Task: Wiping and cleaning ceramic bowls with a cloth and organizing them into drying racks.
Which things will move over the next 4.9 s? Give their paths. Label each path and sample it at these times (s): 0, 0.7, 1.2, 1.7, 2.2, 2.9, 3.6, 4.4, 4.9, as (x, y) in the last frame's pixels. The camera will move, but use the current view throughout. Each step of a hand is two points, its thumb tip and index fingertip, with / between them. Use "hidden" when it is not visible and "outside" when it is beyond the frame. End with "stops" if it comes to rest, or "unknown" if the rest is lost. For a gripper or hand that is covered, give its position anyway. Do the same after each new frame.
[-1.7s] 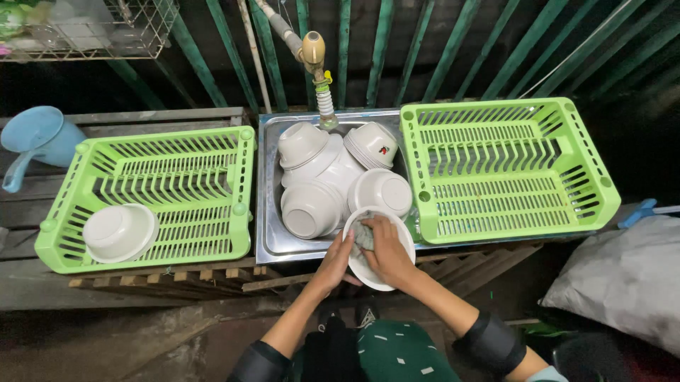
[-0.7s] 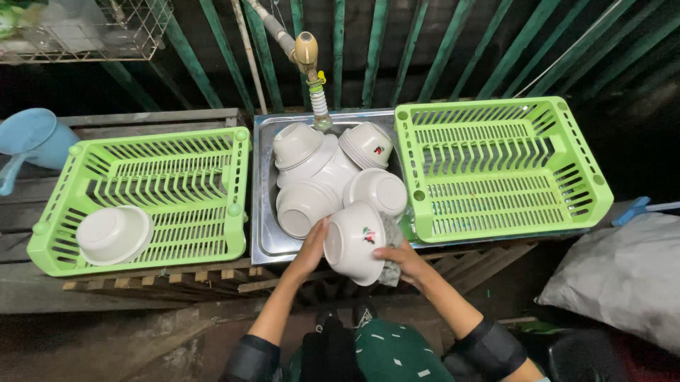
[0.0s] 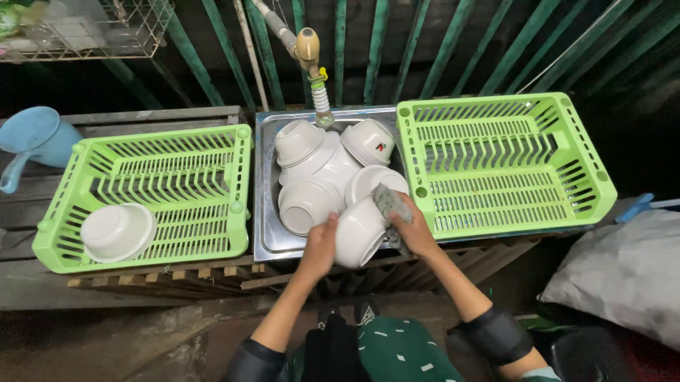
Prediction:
white bowl with red motif: (360, 232) (353, 221) (342, 207) (341, 206) (360, 221) (359, 222) (344, 201) (357, 246) (368, 231)
grey-green cloth: (390, 204) (378, 188) (369, 200) (368, 205) (385, 184) (382, 185) (372, 225) (371, 207) (391, 198)
left hand: (333, 216)/(347, 237) (358, 231)/(358, 243) (347, 215)/(353, 233) (347, 218)/(353, 232) (375, 241)/(375, 249) (365, 239)/(364, 251) (306, 200)/(329, 189) (349, 221)/(344, 246) (355, 228)/(355, 247)
right hand: (388, 212)/(390, 195) (381, 195)/(379, 187) (361, 224)/(365, 213) (359, 232)/(363, 219) (390, 194)/(388, 191) (387, 193)/(386, 187) (352, 250)/(360, 247) (364, 234)/(370, 218) (389, 212)/(392, 203)

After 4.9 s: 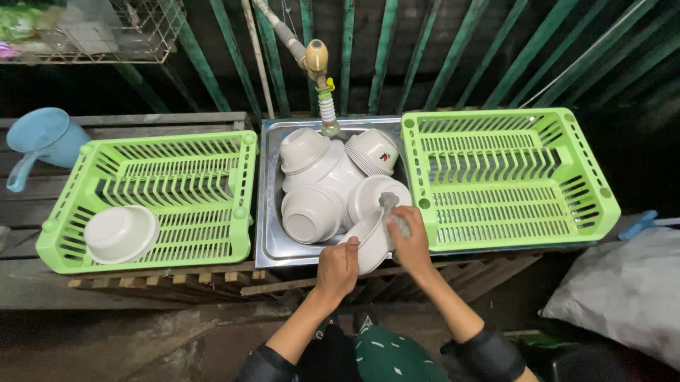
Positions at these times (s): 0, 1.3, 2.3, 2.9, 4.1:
white bowl with red motif: (368, 241) (390, 254) (351, 238) (286, 252) (241, 263)
grey-green cloth: (391, 208) (434, 246) (442, 205) (446, 209) (446, 209)
left hand: (354, 238)/(354, 257) (361, 262)/(365, 242) (337, 264)/(308, 225) (290, 298)/(254, 228) (247, 313)/(218, 235)
right hand: (388, 222)/(392, 213) (418, 244)/(410, 227) (430, 222)/(447, 199) (321, 302)/(340, 220) (278, 313)/(307, 233)

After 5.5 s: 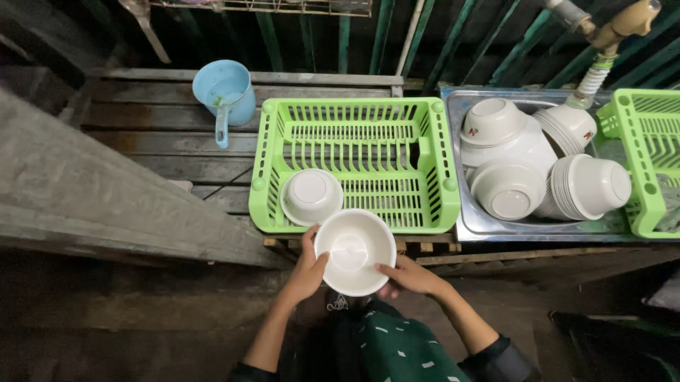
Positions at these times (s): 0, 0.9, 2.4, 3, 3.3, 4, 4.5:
white bowl with red motif: (355, 251) (319, 192) (320, 202) stops
left hand: (327, 253)/(316, 225) (320, 217)/(289, 185) (418, 257)/(402, 205) (494, 274)/(470, 220) (495, 276)/(469, 224) (488, 275)/(471, 222) (541, 268)/(524, 214)
right hand: (376, 267)/(374, 272) (339, 207)/(343, 171) (430, 258)/(442, 215) (516, 275)/(525, 232) (516, 276)/(527, 233) (508, 280)/(522, 238) (557, 269)/(569, 228)

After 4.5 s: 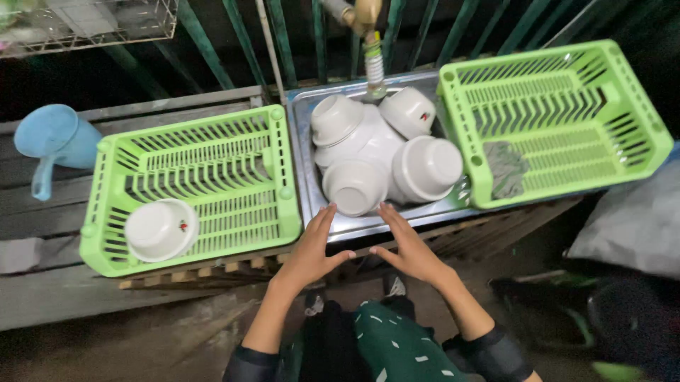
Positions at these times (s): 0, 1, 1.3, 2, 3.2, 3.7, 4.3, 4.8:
grey-green cloth: (506, 169) (506, 169) (506, 169) (506, 169) (506, 169) (506, 169) (494, 161) (483, 165)
white ceramic bowl: (336, 119) (336, 119) (336, 119) (331, 117) (314, 91) (350, 147) (417, 182) (423, 193)
left hand: (353, 255)/(332, 204) (391, 220)/(365, 187) (363, 166)/(342, 142) (337, 141)/(327, 111) (317, 114)/(296, 83) (325, 136)/(326, 147) (392, 170)/(384, 176) (395, 181)/(389, 186)
right hand: (374, 251)/(380, 208) (421, 228)/(415, 189) (425, 215)/(424, 176) (439, 224)/(444, 187) (443, 234)/(449, 198) (443, 224)/(448, 188) (492, 184)/(504, 145) (476, 191)/(479, 159)

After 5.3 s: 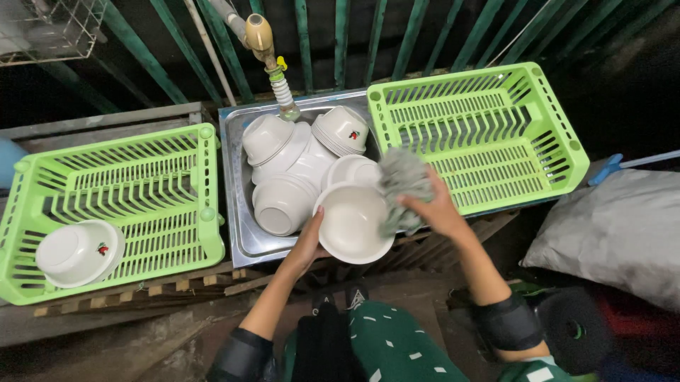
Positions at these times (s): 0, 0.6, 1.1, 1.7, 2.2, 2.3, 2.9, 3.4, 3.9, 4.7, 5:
grey-green cloth: (404, 189) (337, 225) (349, 244) (341, 243) (342, 239) (344, 229) (348, 238) (351, 265) (343, 227) (359, 272) (340, 232)
white ceramic bowl: (354, 223) (356, 224) (344, 238) (356, 234) (348, 239) (350, 239) (359, 239) (354, 244) (352, 244) stops
left hand: (321, 207)/(333, 208) (317, 214)/(325, 207) (314, 219)/(322, 214) (317, 219)/(325, 213) (318, 222)/(328, 218) (321, 225)/(328, 219) (321, 223)/(333, 220) (323, 226)/(335, 225) (323, 229)/(329, 222) (325, 231)/(333, 227) (320, 235)/(326, 229)
right hand: (404, 194)/(416, 164) (332, 241)/(338, 197) (352, 269)/(339, 246) (337, 229)/(342, 215) (361, 254)/(346, 238) (359, 237)/(348, 221) (339, 233)/(344, 220) (348, 280)/(339, 251) (358, 242)/(342, 227) (357, 283)/(340, 261) (355, 243)/(344, 232)

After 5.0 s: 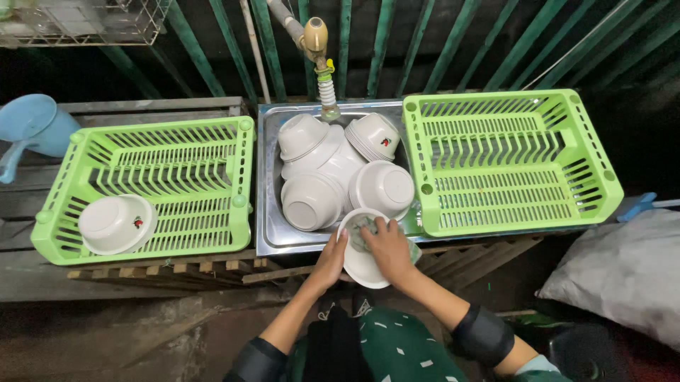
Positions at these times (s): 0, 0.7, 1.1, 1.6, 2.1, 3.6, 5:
grey-green cloth: (362, 231) (380, 270) (361, 222) (357, 260) (360, 232) (356, 258) (368, 254)
left hand: (343, 231)/(347, 228) (338, 223)/(349, 224) (345, 223)/(347, 215) (330, 220)/(341, 220) (336, 230)/(342, 223) stops
right hand: (375, 245)/(366, 232) (368, 275)/(354, 250) (374, 230)/(367, 215) (350, 259)/(354, 233) (371, 244)/(363, 231) (344, 248)/(344, 228) (379, 267)/(358, 256)

